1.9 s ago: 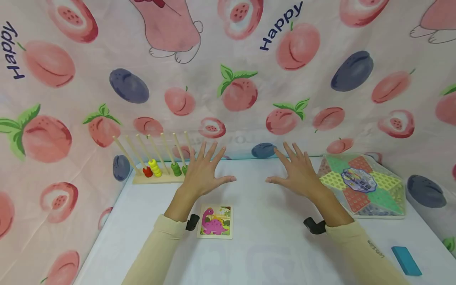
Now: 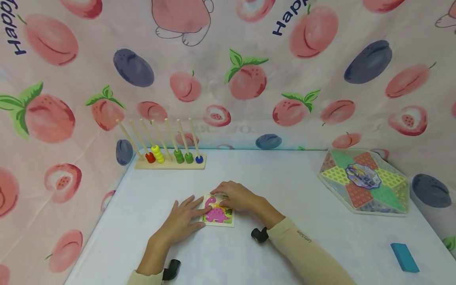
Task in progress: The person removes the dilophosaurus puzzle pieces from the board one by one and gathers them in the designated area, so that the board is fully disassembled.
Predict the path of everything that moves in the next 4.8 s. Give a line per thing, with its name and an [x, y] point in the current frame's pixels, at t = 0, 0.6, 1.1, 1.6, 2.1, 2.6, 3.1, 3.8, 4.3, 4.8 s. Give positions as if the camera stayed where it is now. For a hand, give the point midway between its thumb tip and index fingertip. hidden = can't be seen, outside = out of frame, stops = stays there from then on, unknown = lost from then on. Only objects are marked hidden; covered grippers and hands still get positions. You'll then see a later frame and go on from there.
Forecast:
wooden dinosaur puzzle board: [219, 210] [232, 210] stops
puzzle piece with pink dinosaur head: [211, 200] [225, 201] [224, 201] [224, 201] [224, 201] [225, 199] [226, 191] [256, 174] [267, 188] [266, 188]
cream puzzle piece with pink tab: [219, 199] hidden hidden [233, 200] stops
puzzle piece with pink dinosaur neck: [209, 211] [222, 211] stops
left hand: [210, 216] [223, 217] stops
right hand: [216, 200] [226, 198] [225, 199] [224, 198] [224, 198] [224, 199] [225, 189] [256, 174] [267, 187] [266, 188]

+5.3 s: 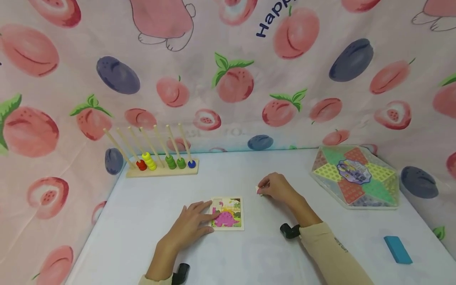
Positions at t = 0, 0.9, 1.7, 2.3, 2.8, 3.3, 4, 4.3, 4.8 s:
right hand: [259, 189] [258, 188] [226, 200] [224, 205] stops

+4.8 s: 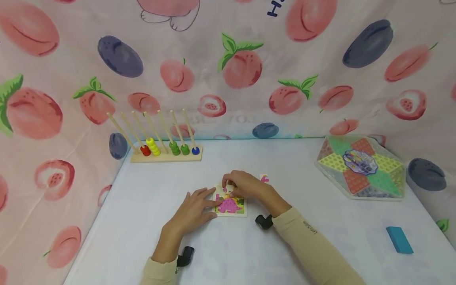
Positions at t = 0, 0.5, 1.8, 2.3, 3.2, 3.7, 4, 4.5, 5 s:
cream puzzle piece with pink tab: [230, 189] [230, 189] [267, 161] [276, 172] [278, 178] stops
right hand: [227, 192] [227, 192] [268, 163] [278, 173] [278, 177] [278, 178] [279, 178] [279, 175] [267, 173]

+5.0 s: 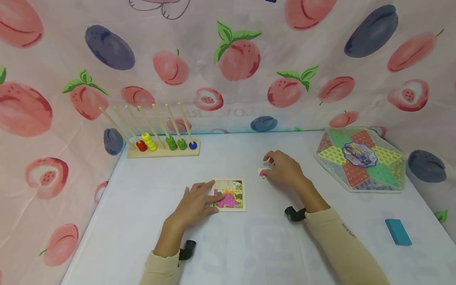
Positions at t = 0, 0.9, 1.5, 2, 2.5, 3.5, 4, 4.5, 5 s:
puzzle piece with brown-green foliage: [238, 184] [238, 184] [238, 186] [238, 185] [238, 185] [257, 165] [289, 156] [296, 169] [296, 171]
right hand: [266, 167] [236, 192] [237, 189] [237, 189] [236, 189] [254, 169] [286, 157] [296, 167] [296, 171]

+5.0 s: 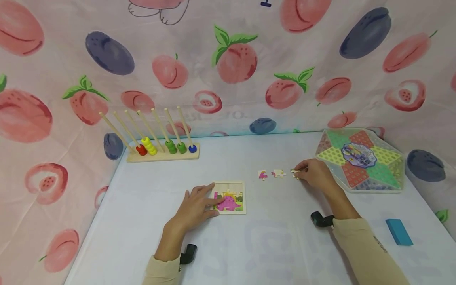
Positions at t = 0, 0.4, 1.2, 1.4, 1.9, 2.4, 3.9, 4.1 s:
left hand: [223, 206] [223, 206] [220, 202] [218, 199] stops
right hand: [296, 173] [295, 173] [296, 171] [293, 169] [243, 186] [224, 195] stops

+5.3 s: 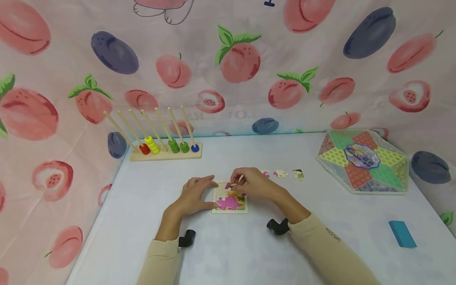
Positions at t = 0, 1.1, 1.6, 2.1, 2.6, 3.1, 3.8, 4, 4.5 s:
puzzle piece with pink dinosaur neck: [231, 186] [266, 193] [266, 193] [266, 193] [265, 193] [265, 193] hidden hidden hidden
right hand: [233, 188] [269, 191] [267, 194] [266, 193] [267, 193] [267, 190] [244, 192] [236, 195] [232, 199]

